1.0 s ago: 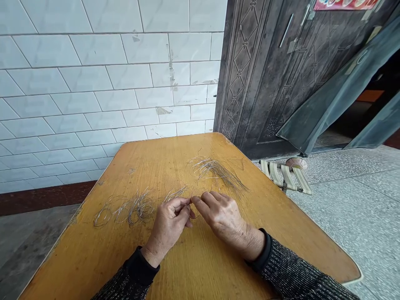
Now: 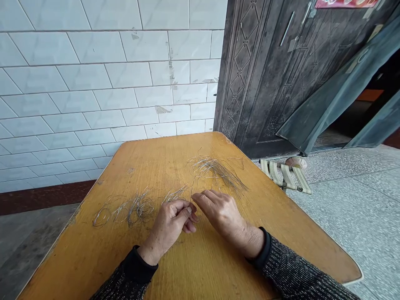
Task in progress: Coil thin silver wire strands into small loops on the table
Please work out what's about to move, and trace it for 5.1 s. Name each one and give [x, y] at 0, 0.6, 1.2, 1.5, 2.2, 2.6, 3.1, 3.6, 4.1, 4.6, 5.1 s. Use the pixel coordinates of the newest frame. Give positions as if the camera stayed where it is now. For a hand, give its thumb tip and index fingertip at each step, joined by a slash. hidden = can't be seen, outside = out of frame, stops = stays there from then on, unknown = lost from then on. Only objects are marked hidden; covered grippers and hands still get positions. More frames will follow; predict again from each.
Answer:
left hand: [194, 206]/[197, 217] [192, 205]/[197, 211] [192, 210]/[195, 221] [193, 213]/[194, 221] [193, 203]/[198, 204] [189, 202]/[195, 198] [190, 210]/[195, 220] [187, 208]/[193, 216] [183, 201]/[190, 206] [185, 203]/[192, 202] [186, 203]/[192, 203]
right hand: [197, 202]/[194, 204] [194, 194]/[195, 202] [196, 197]/[195, 205] [197, 195]/[196, 206] [191, 198]/[195, 207] [192, 197]/[196, 205] [193, 202]/[196, 211] [193, 201]/[195, 199] [194, 218]/[193, 205] [194, 211]/[195, 211] [194, 205]/[195, 206]

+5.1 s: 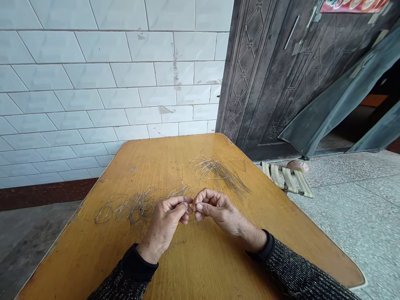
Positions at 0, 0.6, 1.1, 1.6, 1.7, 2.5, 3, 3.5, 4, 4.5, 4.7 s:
thin silver wire strand: [191, 206] [191, 200] [193, 199] [195, 201] [195, 201] [196, 203] [197, 202] stops
left hand: [189, 203]/[195, 203] [188, 199]/[190, 200] [189, 200]/[190, 198] [192, 205]/[193, 202] [194, 206]/[194, 203] [195, 206]/[196, 210] [196, 208]/[198, 210] [194, 207]/[195, 200] [195, 208]/[195, 200] [198, 210]/[195, 205] [197, 210]/[195, 205]
right hand: [198, 205]/[198, 207] [198, 208]/[195, 198] [200, 196]/[200, 202] [199, 196]/[202, 198] [198, 196]/[202, 198] [202, 200]/[194, 191] [201, 198]/[199, 187] [203, 196]/[199, 187] [204, 195]/[199, 188] [207, 195]/[201, 192] [205, 196]/[201, 193]

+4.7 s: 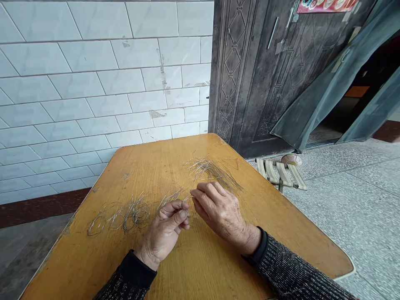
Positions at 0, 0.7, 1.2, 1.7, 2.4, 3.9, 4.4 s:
left hand: [188, 214]/[186, 209] [185, 208]/[185, 209] [187, 209]/[187, 212] [186, 208]/[185, 211] [186, 207]/[184, 210] [180, 202]/[179, 207] [152, 188]/[155, 190]
right hand: [196, 199]/[192, 196] [202, 196]/[195, 185] [195, 195]/[196, 192] [197, 192]/[199, 189] [202, 188]/[205, 185] [191, 196]/[197, 203] [197, 193]/[201, 198]

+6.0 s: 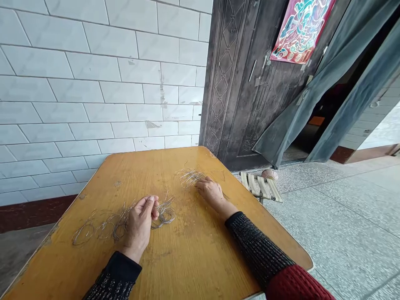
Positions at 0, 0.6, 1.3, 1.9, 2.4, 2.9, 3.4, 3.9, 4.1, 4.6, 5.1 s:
thin silver wire strand: hidden [206, 175] [184, 183] [177, 189] [183, 198] [180, 199] [177, 195] [179, 195] [180, 196] [181, 200] [182, 201]
left hand: [156, 197]/[159, 199] [151, 195]/[155, 197] [170, 194]/[169, 192] [185, 205]/[185, 193] [177, 195]/[178, 194] [176, 198]/[177, 193] [177, 202]/[181, 193] [178, 204]/[183, 196] [177, 205]/[184, 201] [175, 209]/[183, 209] [176, 211]/[184, 206]
right hand: [198, 189]/[195, 191] [215, 172]/[212, 173] [198, 189]/[193, 190] [191, 199]/[186, 201] [196, 191]/[192, 195] [191, 199]/[186, 188] [193, 203]/[182, 197] [191, 205]/[185, 204] [191, 205]/[183, 202] [191, 202]/[185, 202] [190, 202]/[183, 198]

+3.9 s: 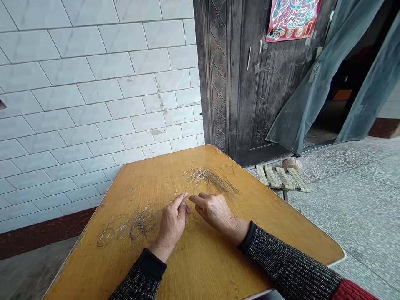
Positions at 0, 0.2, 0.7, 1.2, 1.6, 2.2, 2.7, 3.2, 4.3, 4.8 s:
thin silver wire strand: [186, 194] [186, 196] [189, 199] [190, 200] [190, 200] [192, 201] [193, 205] [188, 201] [187, 199] [191, 202]
left hand: [184, 203]/[190, 195] [184, 204]/[191, 200] [183, 208]/[191, 207] [185, 210]/[192, 205] [186, 212]/[195, 208] [190, 207]/[194, 207] [195, 213]/[196, 214] [190, 210]/[187, 208] [184, 206]/[182, 203] [190, 210]/[187, 208]
right hand: [199, 203]/[193, 203] [198, 203]/[191, 201] [198, 201]/[193, 201] [197, 200]/[190, 198] [193, 199]/[189, 197] [192, 199]/[195, 202] [191, 200]/[193, 203] [191, 202]/[191, 199] [191, 200]/[192, 202] [195, 191]/[196, 197]

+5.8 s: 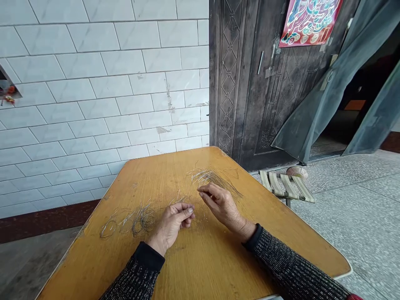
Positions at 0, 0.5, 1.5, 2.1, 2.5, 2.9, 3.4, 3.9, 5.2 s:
thin silver wire strand: [196, 204] [194, 205] [194, 201] [195, 199] [194, 198] [193, 197] [193, 196] [194, 199] [190, 204]
left hand: [195, 210]/[194, 211] [196, 212]/[196, 213] [192, 207]/[192, 208] [194, 207]/[193, 209] [192, 205]/[191, 207] [192, 203]/[190, 205] [188, 201]/[186, 203] [192, 203]/[191, 202] [189, 203]/[187, 203]
right hand: [202, 193]/[198, 193] [203, 196]/[194, 192] [204, 192]/[199, 190] [206, 192]/[207, 197] [204, 191]/[208, 196] [207, 193]/[206, 199] [203, 188]/[204, 196] [201, 197]/[199, 199] [195, 207]/[194, 205]

